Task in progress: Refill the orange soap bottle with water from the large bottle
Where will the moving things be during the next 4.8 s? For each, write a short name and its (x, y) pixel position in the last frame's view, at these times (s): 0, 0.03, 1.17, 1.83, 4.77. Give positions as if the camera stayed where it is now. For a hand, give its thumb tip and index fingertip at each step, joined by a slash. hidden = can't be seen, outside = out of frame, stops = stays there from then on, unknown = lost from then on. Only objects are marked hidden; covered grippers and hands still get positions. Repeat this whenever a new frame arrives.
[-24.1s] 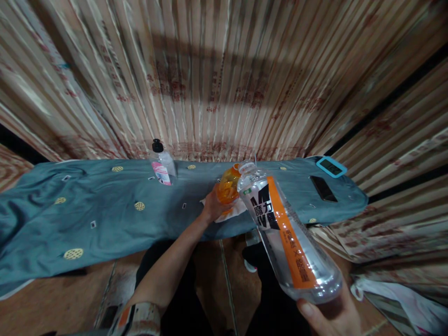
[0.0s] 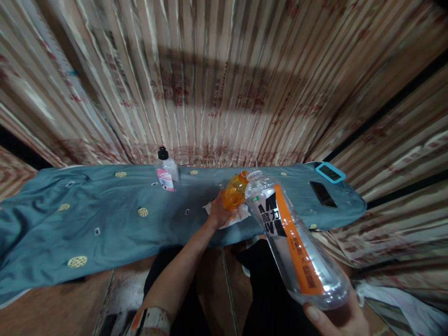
right hand: (303, 290)/(318, 260) (302, 290)/(318, 259) (310, 289)/(324, 260) (307, 297)/(326, 261) (305, 295)/(330, 257)

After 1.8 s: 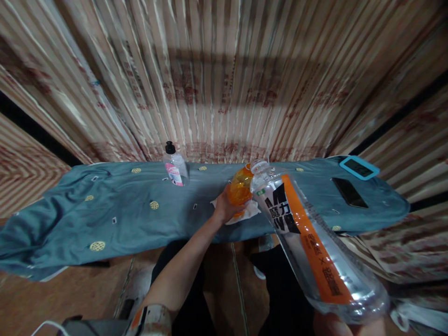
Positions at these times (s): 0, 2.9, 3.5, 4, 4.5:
right hand: (321, 303)/(347, 265) (318, 300)/(354, 261) (326, 303)/(370, 262) (315, 303)/(366, 265) (308, 301)/(379, 265)

